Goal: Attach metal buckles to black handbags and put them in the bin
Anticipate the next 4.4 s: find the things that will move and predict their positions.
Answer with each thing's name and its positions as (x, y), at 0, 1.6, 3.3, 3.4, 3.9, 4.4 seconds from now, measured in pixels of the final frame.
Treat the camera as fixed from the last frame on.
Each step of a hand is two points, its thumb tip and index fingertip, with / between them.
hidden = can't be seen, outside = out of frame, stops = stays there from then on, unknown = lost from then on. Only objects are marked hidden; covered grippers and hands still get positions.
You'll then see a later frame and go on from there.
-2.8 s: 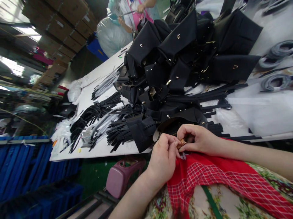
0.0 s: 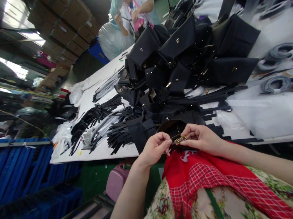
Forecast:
left hand: (172, 140)/(168, 143) (174, 145)/(177, 147) (143, 161)/(144, 164) (147, 150)/(150, 152) (168, 124)/(171, 123) (156, 115)/(160, 114)

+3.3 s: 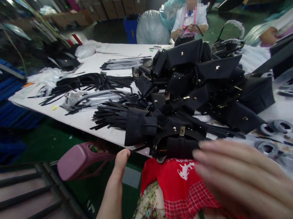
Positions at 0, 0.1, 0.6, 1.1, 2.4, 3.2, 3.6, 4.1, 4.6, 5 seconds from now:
black handbag with gold buckle: (179, 145) (178, 142) (179, 145) (178, 141) (196, 113) (196, 113) (193, 109) (242, 184) (237, 185) (233, 184)
left hand: (128, 153)/(128, 156) (140, 145)/(141, 148) (172, 131)/(175, 132) (167, 118)/(171, 118) (157, 139)/(156, 141) (171, 131)/(168, 143) (171, 137)/(172, 136) (177, 142)/(181, 141) (205, 163)/(202, 156) (204, 163)/(202, 163)

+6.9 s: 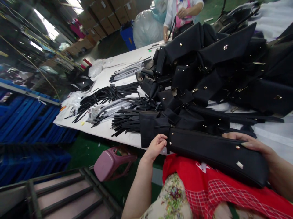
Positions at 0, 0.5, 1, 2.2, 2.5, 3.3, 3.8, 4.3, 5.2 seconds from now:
black handbag with gold buckle: (214, 155) (215, 154) (218, 153) (212, 140) (200, 138) (284, 109) (273, 118) (260, 129) (247, 130)
left hand: (167, 141)/(166, 140) (168, 142)/(166, 144) (215, 155)/(220, 154) (167, 133)/(166, 132) (163, 132)/(162, 136) (166, 139)/(163, 139) (173, 135)/(171, 138) (190, 118)/(185, 129) (203, 128)/(200, 134)
right hand: (242, 143)/(235, 144) (242, 142)/(235, 143) (230, 141)/(223, 141) (234, 143)/(229, 129) (206, 141)/(203, 131) outside (286, 118)/(279, 115) unknown

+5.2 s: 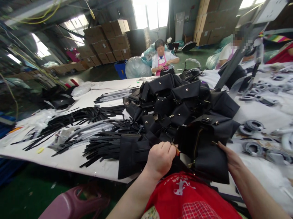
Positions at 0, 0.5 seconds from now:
black handbag with gold buckle: (204, 149) (206, 155)
left hand: (173, 149)/(171, 154) (186, 154)/(182, 160)
right hand: (214, 146)/(212, 143) (208, 151)/(204, 150)

